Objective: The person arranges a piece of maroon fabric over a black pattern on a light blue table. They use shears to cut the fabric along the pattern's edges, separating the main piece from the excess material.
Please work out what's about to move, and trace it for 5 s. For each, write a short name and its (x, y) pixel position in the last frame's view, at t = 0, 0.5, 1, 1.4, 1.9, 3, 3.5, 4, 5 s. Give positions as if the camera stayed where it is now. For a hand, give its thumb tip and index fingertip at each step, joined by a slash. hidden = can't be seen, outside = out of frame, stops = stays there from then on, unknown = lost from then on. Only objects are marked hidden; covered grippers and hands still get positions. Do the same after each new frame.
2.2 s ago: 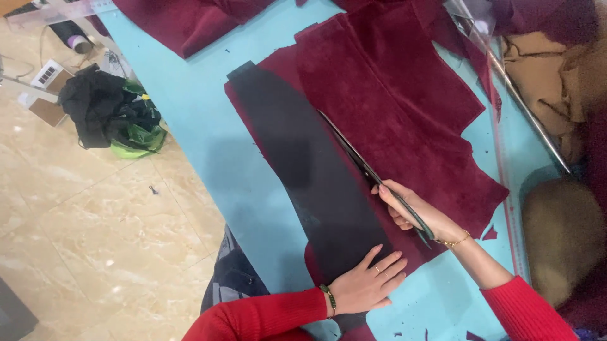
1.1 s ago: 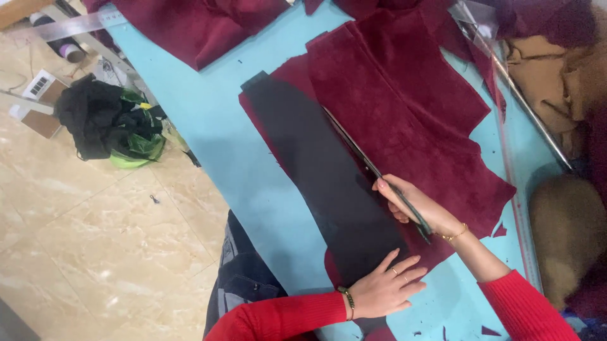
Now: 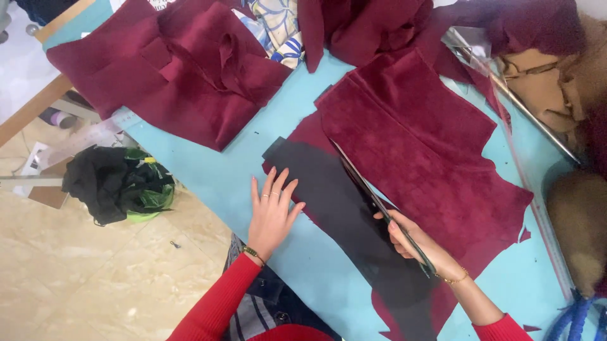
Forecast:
large tailor's shears: (381, 208) (374, 201) (368, 198) (366, 198) (358, 194) (353, 190) (349, 193) (338, 198) (319, 191)
left hand: (306, 202)/(296, 181) (303, 200)/(294, 179) (303, 199)/(294, 178) (303, 200)/(295, 178) (302, 201)/(295, 179) (301, 118)/(321, 106) (310, 118)/(320, 105) (310, 118)/(320, 99) (309, 118)/(318, 97)
right hand: (388, 220)/(374, 217) (381, 216)/(364, 217) (367, 210)/(359, 217) (363, 209)/(358, 220) (359, 205)/(350, 217) (352, 204)/(349, 222) (347, 206)/(362, 228) (347, 204)/(327, 227) (313, 200)/(316, 225)

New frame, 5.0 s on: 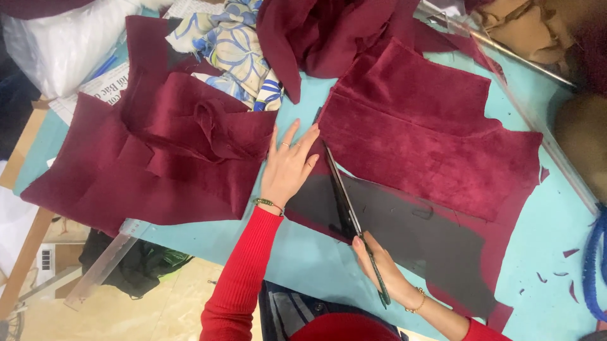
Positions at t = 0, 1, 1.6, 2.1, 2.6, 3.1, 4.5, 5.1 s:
large tailor's shears: (355, 223) (387, 193) (392, 179) (393, 198) (392, 256) (337, 242) (285, 189) (285, 187)
left hand: (316, 152)/(318, 130) (319, 154)/(316, 126) (317, 154)/(315, 125) (314, 151)/(309, 126) (323, 157)/(316, 133) (294, 142)/(297, 129) (305, 123)/(305, 126) (307, 122)/(305, 125)
right hand: (354, 236)/(366, 257) (400, 199)/(410, 232) (401, 187)/(411, 204) (400, 216)/(397, 216) (421, 275)/(381, 254) (364, 258)/(328, 237) (278, 200)/(272, 187) (280, 201)/(271, 189)

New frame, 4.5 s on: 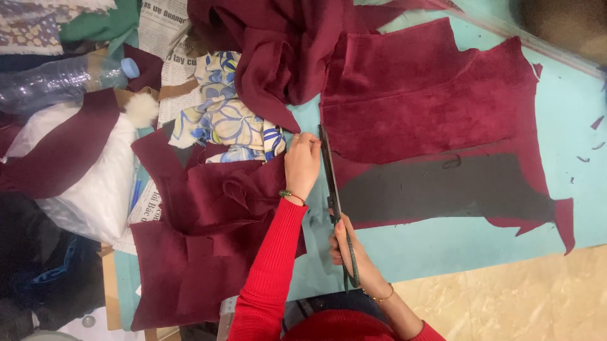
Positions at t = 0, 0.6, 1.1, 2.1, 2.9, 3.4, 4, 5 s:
large tailor's shears: (337, 208) (335, 206) (335, 209) (336, 209) (335, 203) (336, 201) (444, 229) (570, 209)
left hand: (316, 142)/(317, 144) (317, 140)/(316, 143) (319, 140)/(318, 143) (316, 139)/(316, 143) (318, 140)/(318, 144) (317, 139)/(318, 143) (318, 144)/(310, 136) (487, 135)/(501, 130)
right hand: (338, 221)/(323, 211) (341, 222)/(323, 213) (339, 225)/(322, 215) (334, 226)/(322, 218) (334, 217)/(322, 216) (335, 214)/(322, 213) (447, 251)/(427, 231) outside/(548, 209)

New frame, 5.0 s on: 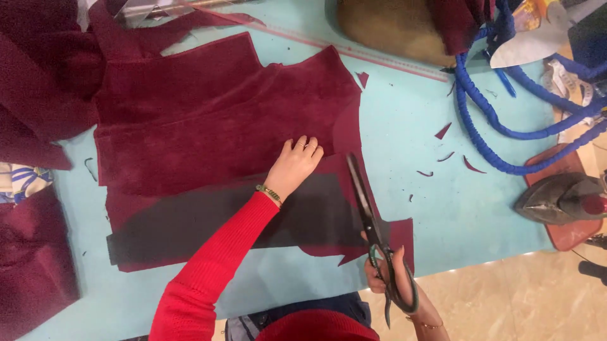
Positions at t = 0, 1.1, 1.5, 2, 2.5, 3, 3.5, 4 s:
large tailor's shears: (373, 235) (394, 226) (369, 234) (353, 216) (349, 211) (348, 214) (344, 216) (337, 200)
left hand: (304, 154)/(315, 149) (332, 176)/(329, 178) (335, 211)/(327, 206) (327, 174)/(329, 158) (326, 174)/(328, 154) (326, 174)/(328, 153) (326, 175)/(327, 151) (327, 174)/(326, 148)
right hand: (400, 245)/(361, 234) (429, 242)/(381, 225) (396, 243)/(357, 236) (357, 231)/(341, 216) (352, 229)/(338, 221) (349, 229)/(337, 239) (346, 227)/(331, 239) (340, 213)/(320, 220)

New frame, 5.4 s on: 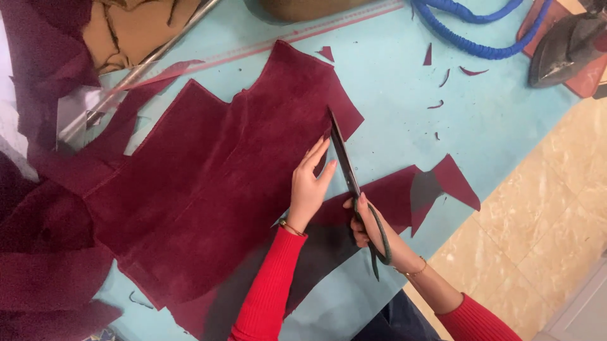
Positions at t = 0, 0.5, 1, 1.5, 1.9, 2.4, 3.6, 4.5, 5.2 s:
large tailor's shears: (355, 189) (344, 197) (326, 188) (314, 185) (307, 167) (297, 164) (303, 150) (364, 152) (430, 120)
maroon velvet garment panel: (220, 170) (217, 182) (210, 183) (209, 186) (204, 184) (200, 183) (198, 183) (208, 182) (208, 182)
small maroon fabric offcut: (347, 114) (347, 114) (347, 114) (347, 114) (347, 114) (347, 114) (347, 114) (364, 120) (365, 137)
left hand: (336, 162)/(329, 139) (313, 157)/(317, 138) (285, 144)/(301, 134) (268, 133)/(292, 124) (261, 128)/(288, 121) (248, 125)/(281, 119) (247, 125)/(279, 118) (269, 134)/(288, 126) (332, 175)/(320, 154)
right hand: (361, 195)/(344, 210) (351, 199)/(334, 213) (328, 186)/(311, 200) (316, 182)/(300, 197) (304, 166)/(292, 181) (296, 159)/(279, 180) (294, 142)/(284, 162) (373, 146)/(345, 156) (424, 140)/(437, 124)

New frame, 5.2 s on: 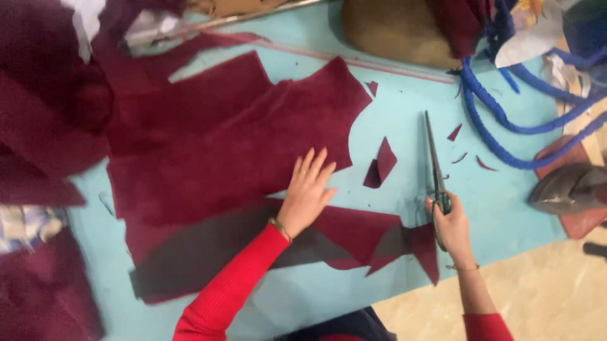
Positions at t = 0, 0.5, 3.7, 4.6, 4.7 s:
large tailor's shears: (439, 185) (430, 174) (427, 156) (427, 156) (430, 151)
maroon velvet garment panel: (232, 140) (232, 140) outside (188, 20) (188, 20)
left hand: (334, 185)/(333, 162) (361, 222)/(352, 201) outside (290, 247)/(275, 216) (292, 246)/(278, 215)
right hand: (426, 198)/(443, 191) (419, 194)/(442, 181) (429, 326)/(442, 270) (408, 208)/(397, 182) (418, 189)/(415, 169)

